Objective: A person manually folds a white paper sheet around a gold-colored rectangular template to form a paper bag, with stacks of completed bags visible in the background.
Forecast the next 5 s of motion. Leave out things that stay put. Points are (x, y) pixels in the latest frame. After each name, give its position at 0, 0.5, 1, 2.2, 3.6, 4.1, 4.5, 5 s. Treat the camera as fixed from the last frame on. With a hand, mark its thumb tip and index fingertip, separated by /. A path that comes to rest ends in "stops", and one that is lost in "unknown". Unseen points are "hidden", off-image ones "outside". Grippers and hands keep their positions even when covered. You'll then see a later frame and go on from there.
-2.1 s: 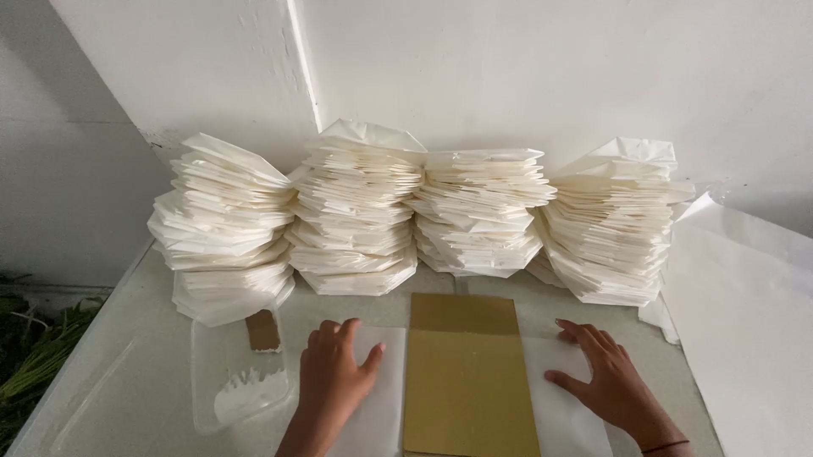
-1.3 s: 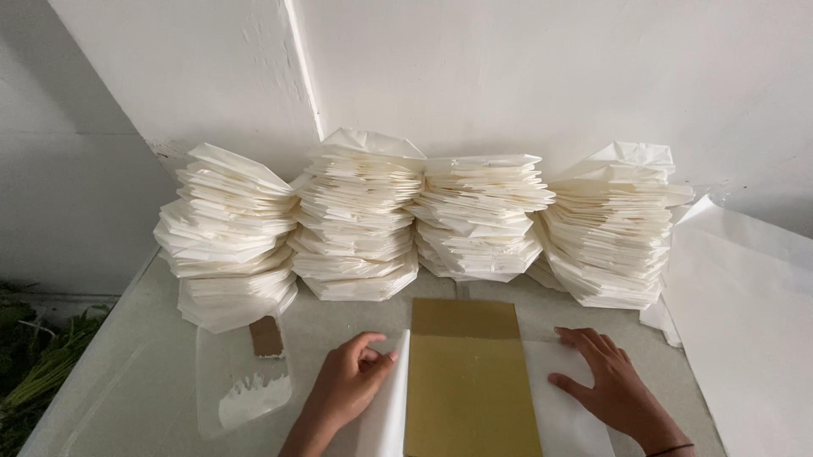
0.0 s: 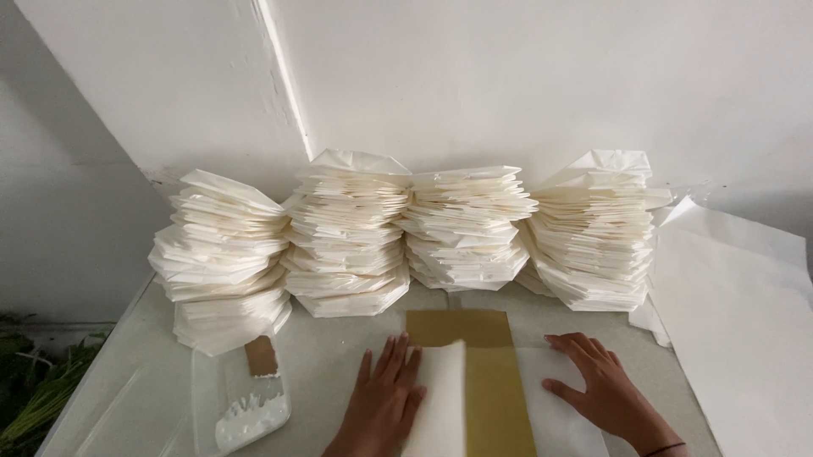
white paper sheet: (475, 404) (472, 405) (473, 405) (472, 404) (472, 424) (469, 428) (462, 422) (461, 415)
left hand: (422, 390)/(418, 350) (438, 402)/(423, 352) (442, 401)/(425, 351) (446, 400)/(425, 346) (447, 428)/(446, 373) outside unknown
right hand: (544, 383)/(545, 342) (546, 383)/(545, 341) (544, 387)/(543, 341) (459, 430)/(455, 360) (468, 414)/(465, 353) (464, 418)/(458, 354) (450, 428)/(450, 353) (448, 417)/(449, 350)

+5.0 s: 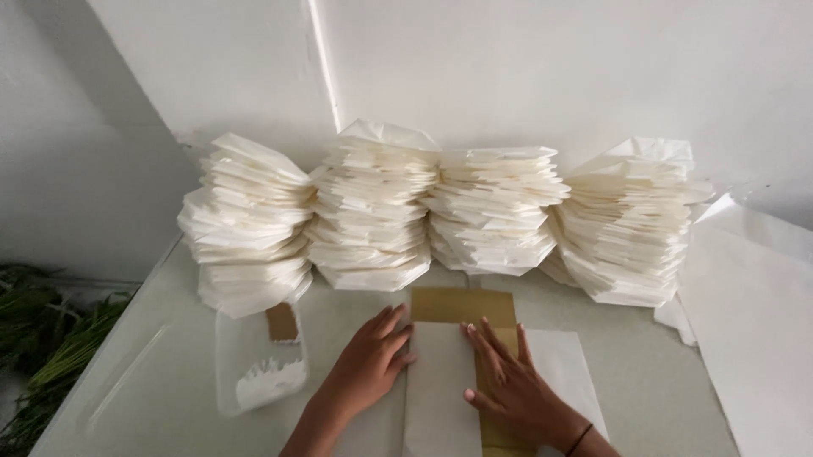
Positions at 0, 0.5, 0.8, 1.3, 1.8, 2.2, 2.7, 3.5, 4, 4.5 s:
white paper sheet: (473, 394) (471, 392) (471, 393) (472, 401) (472, 403) (473, 406) (473, 411) stops
left hand: (412, 356)/(412, 327) (416, 361)/(415, 330) (417, 361)/(415, 323) (419, 386)/(418, 341) (420, 437)/(411, 339) outside/(405, 345) outside/(403, 403) outside outside/(437, 436) unknown

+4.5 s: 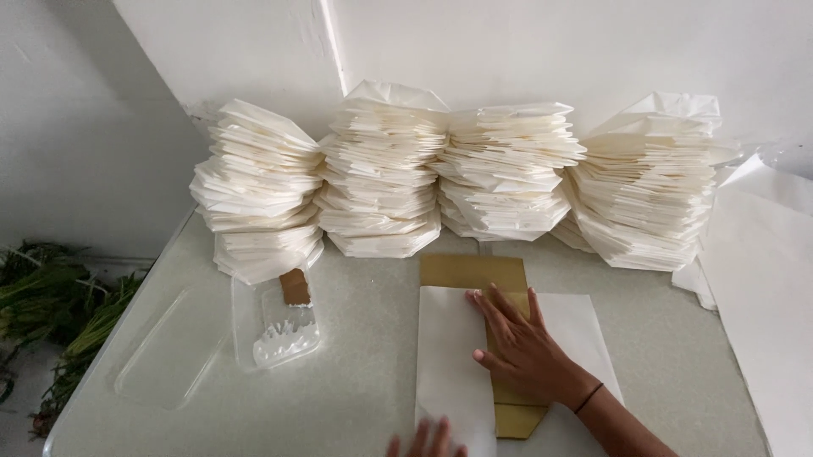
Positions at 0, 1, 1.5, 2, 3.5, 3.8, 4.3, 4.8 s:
white paper sheet: (483, 377) (484, 381) (482, 380) (483, 362) (488, 353) stops
right hand: (472, 352)/(473, 293) (474, 348)/(473, 295) (475, 348)/(472, 294) (501, 333)/(503, 271) (591, 300)/(603, 278) (600, 297)/(600, 274) (591, 282)/(583, 265) (566, 291)/(558, 275)

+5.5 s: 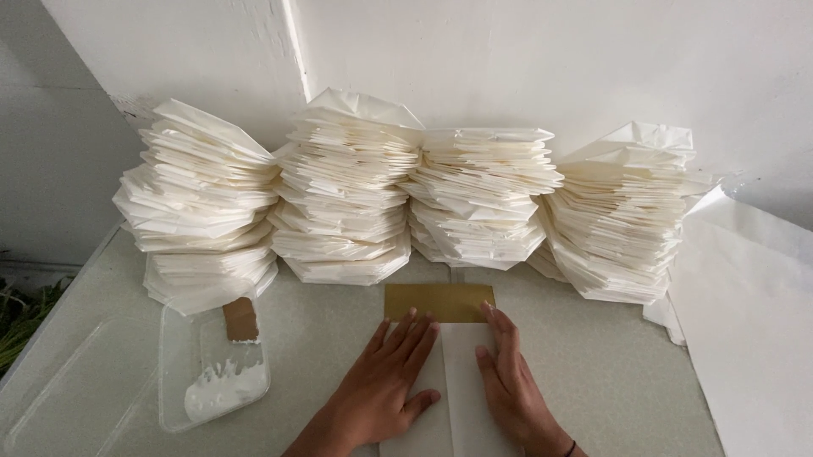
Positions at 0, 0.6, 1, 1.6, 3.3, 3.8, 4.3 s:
white paper sheet: (448, 391) (449, 393) (451, 393) (448, 399) (451, 422) stops
left hand: (439, 393)/(437, 327) (443, 391)/(462, 357) (440, 394)/(460, 360) (438, 393)/(457, 359) (439, 393)/(459, 357) (467, 441)/(476, 379) (456, 431)/(477, 388)
right hand: (483, 349)/(486, 310) (460, 361)/(472, 312) (458, 371)/(465, 317) (472, 371)/(477, 313) unknown

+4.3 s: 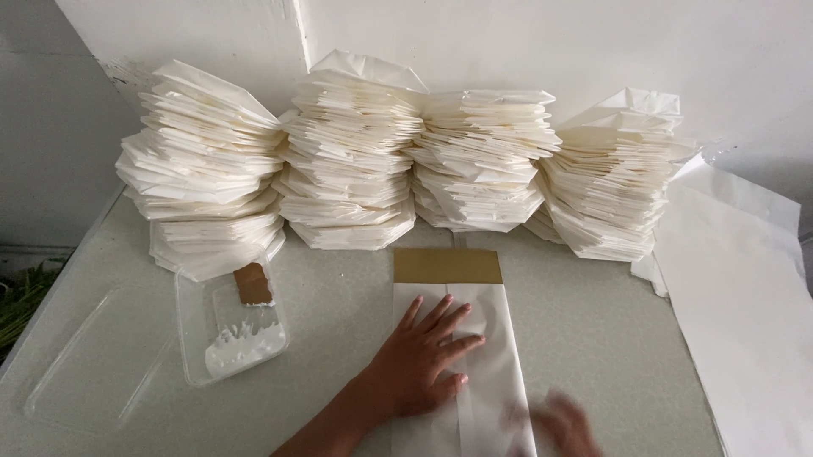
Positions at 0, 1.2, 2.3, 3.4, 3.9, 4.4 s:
left hand: (464, 379)/(482, 340) (465, 372)/(475, 319) (469, 385)/(465, 331) stops
right hand: (514, 437)/(518, 405) (476, 382)/(478, 323) (467, 310)/(477, 263) outside/(504, 421) outside/(465, 453) outside

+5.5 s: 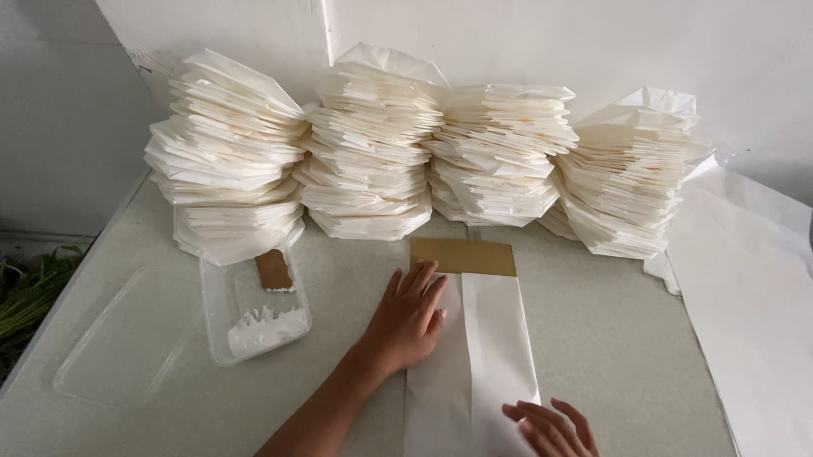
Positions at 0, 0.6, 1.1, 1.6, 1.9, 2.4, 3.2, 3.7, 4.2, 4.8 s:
white paper sheet: (470, 368) (478, 358) (493, 347) (483, 336) (480, 336) (479, 337) (480, 330) (475, 324) (474, 315) (474, 315)

